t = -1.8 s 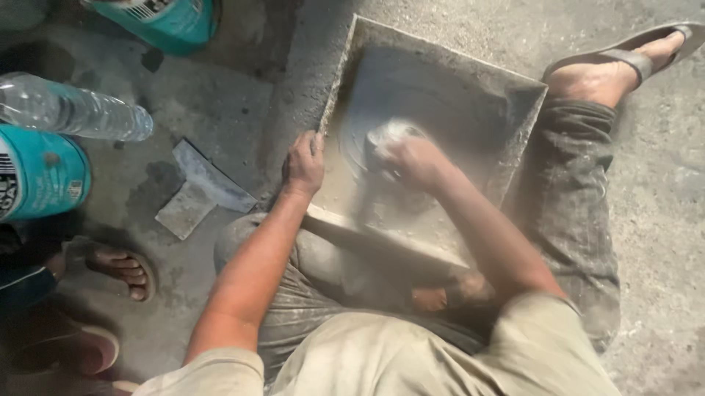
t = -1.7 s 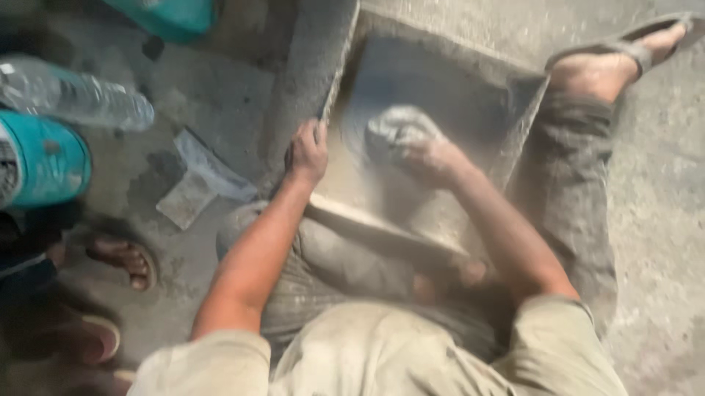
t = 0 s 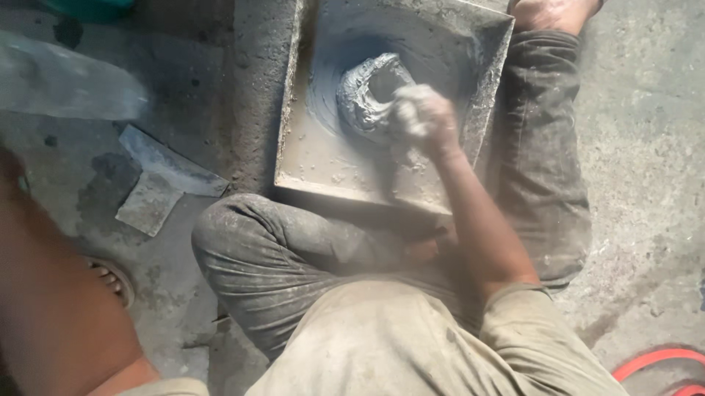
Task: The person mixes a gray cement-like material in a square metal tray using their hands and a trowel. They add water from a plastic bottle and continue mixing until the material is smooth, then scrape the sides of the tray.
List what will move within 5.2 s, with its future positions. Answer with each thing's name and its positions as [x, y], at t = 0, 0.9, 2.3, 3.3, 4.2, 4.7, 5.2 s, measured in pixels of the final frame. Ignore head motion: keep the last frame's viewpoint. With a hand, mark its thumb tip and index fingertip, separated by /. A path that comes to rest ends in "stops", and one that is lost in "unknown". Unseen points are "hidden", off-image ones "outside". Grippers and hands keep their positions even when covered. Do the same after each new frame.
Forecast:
clear plastic bottle with yellow label: hidden [150, 101] [143, 96] [161, 96] [181, 79] [306, 116] [331, 105]
small white bottle cap: hidden [94, 84] [96, 76] [77, 121] hidden hidden [194, 140]
lump of gray cement-like putty: [372, 96] [376, 100] [380, 96] [386, 99] [383, 97] [389, 110] [395, 111]
right hand: [403, 99]/[397, 102] [419, 118]/[416, 116] [354, 140]/[349, 127] [392, 133]/[391, 117] [363, 128]/[355, 114] [407, 113]/[401, 101] [415, 93]/[400, 81]

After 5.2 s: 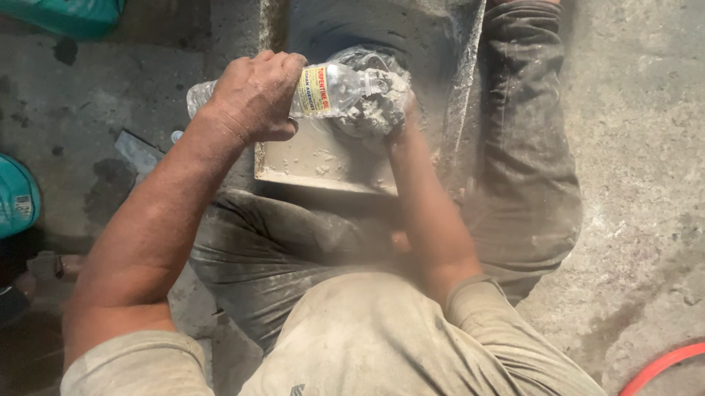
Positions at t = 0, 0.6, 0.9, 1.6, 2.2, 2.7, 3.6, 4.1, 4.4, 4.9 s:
clear plastic bottle with yellow label: [295, 91] [205, 61] [139, 77] [144, 86] [139, 77] [272, 106] [186, 78] [111, 78] stops
small white bottle cap: [177, 136] [177, 136] [177, 136] [178, 138] [172, 140] [172, 140] [172, 140] [172, 140] [172, 144] [116, 143]
lump of gray cement-like putty: [368, 93] [353, 94] [358, 87] [362, 89] [361, 90] [371, 89] [361, 90] [375, 94] [375, 89] [373, 105]
left hand: [285, 120]/[293, 72] [236, 92]/[180, 31] [185, 97]/[105, 58] [195, 150]/[174, 132] [182, 100]/[113, 60] [268, 141]/[260, 76] [229, 105]/[179, 47] [155, 95]/[61, 64] [182, 138]/[156, 125] [125, 142]/[115, 132]
right hand: [387, 74]/[371, 63] [367, 51]/[373, 57] [345, 72]/[344, 72] [359, 129]/[353, 110] [362, 107]/[368, 82] [361, 109]/[359, 87] [408, 42]/[413, 42] [297, 97]/[292, 85] [344, 154]/[332, 138] [347, 50]/[346, 39]

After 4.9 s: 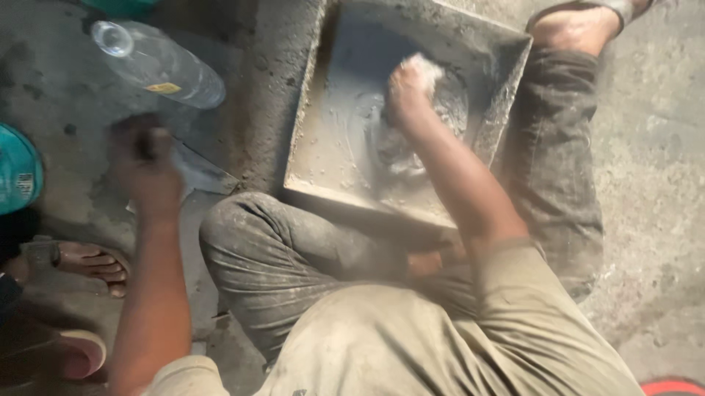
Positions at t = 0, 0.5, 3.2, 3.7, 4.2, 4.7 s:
clear plastic bottle with yellow label: [161, 65] [161, 66] hidden hidden [52, 60] [52, 60]
small white bottle cap: [159, 136] [101, 42] hidden hidden hidden hidden
lump of gray cement-like putty: [411, 126] [403, 122] [399, 127] [385, 119] [375, 112] [388, 109]
left hand: [163, 134]/[153, 122] [132, 58]/[98, 31] unknown
right hand: [396, 69]/[396, 59] [411, 80]/[411, 75] [432, 116]/[439, 94] [398, 92]/[398, 74] [416, 44]/[416, 48] [375, 175]/[367, 154]

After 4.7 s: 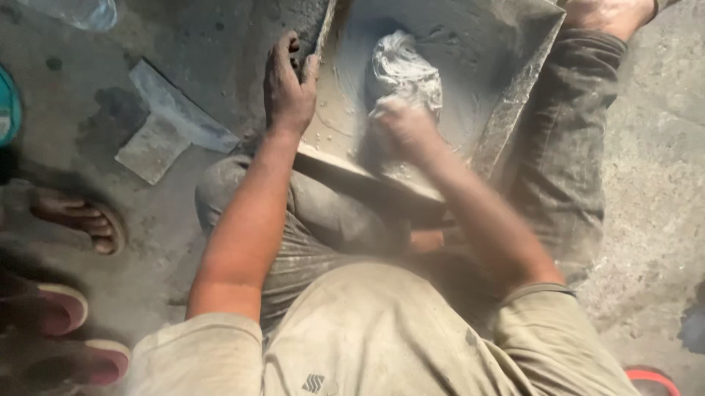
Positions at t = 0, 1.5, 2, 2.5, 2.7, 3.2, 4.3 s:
lump of gray cement-like putty: [405, 75] [414, 88] [403, 80] [404, 85] [404, 85] [427, 76] [410, 85]
right hand: [385, 143]/[379, 120] [430, 85]/[425, 91] [416, 49]/[409, 24] [460, 45]/[457, 33] [453, 18]/[471, 9] [384, 12]/outside [464, 80]/[477, 68]

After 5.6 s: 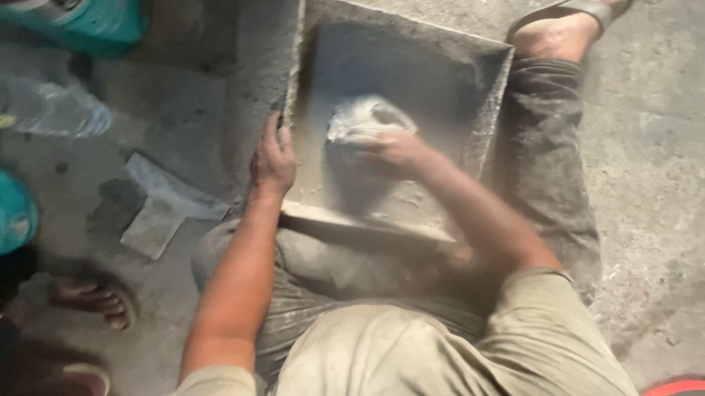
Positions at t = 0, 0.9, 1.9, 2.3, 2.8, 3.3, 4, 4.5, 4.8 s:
right hand: [359, 159]/[344, 157] [411, 121]/[396, 109] [405, 124]/[397, 113] [436, 134]/[434, 127] [430, 142]/[421, 137] [431, 152]/[429, 151] [437, 143]/[442, 118] [433, 147]/[431, 126] [431, 144]/[430, 128]

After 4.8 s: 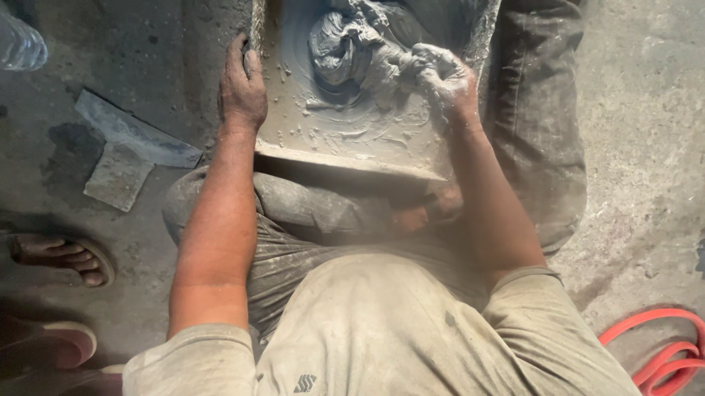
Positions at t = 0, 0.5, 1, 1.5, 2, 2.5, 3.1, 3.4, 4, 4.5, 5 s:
lump of gray cement-like putty: [359, 49] [359, 49] [359, 49] [356, 42] [351, 41] [342, 41] [353, 51] [347, 47] [355, 53] [355, 53] [359, 62]
left hand: [252, 51]/[243, 34] [253, 52]/[243, 33] [252, 53]/[242, 34] [252, 57]/[241, 40] [253, 55]/[241, 40] [254, 53]/[244, 40] [246, 47]/[237, 28] [246, 42]/[232, 22] [251, 48]/[234, 27] stops
right hand: [419, 66]/[418, 48] [388, 84]/[390, 78] [402, 65]/[400, 61] [395, 17]/outside [413, 6]/outside [349, 85]/[339, 82] [276, 44]/[270, 28] [372, 77]/[362, 52] [325, 132]/[303, 123] outside [406, 31]/[399, 33]

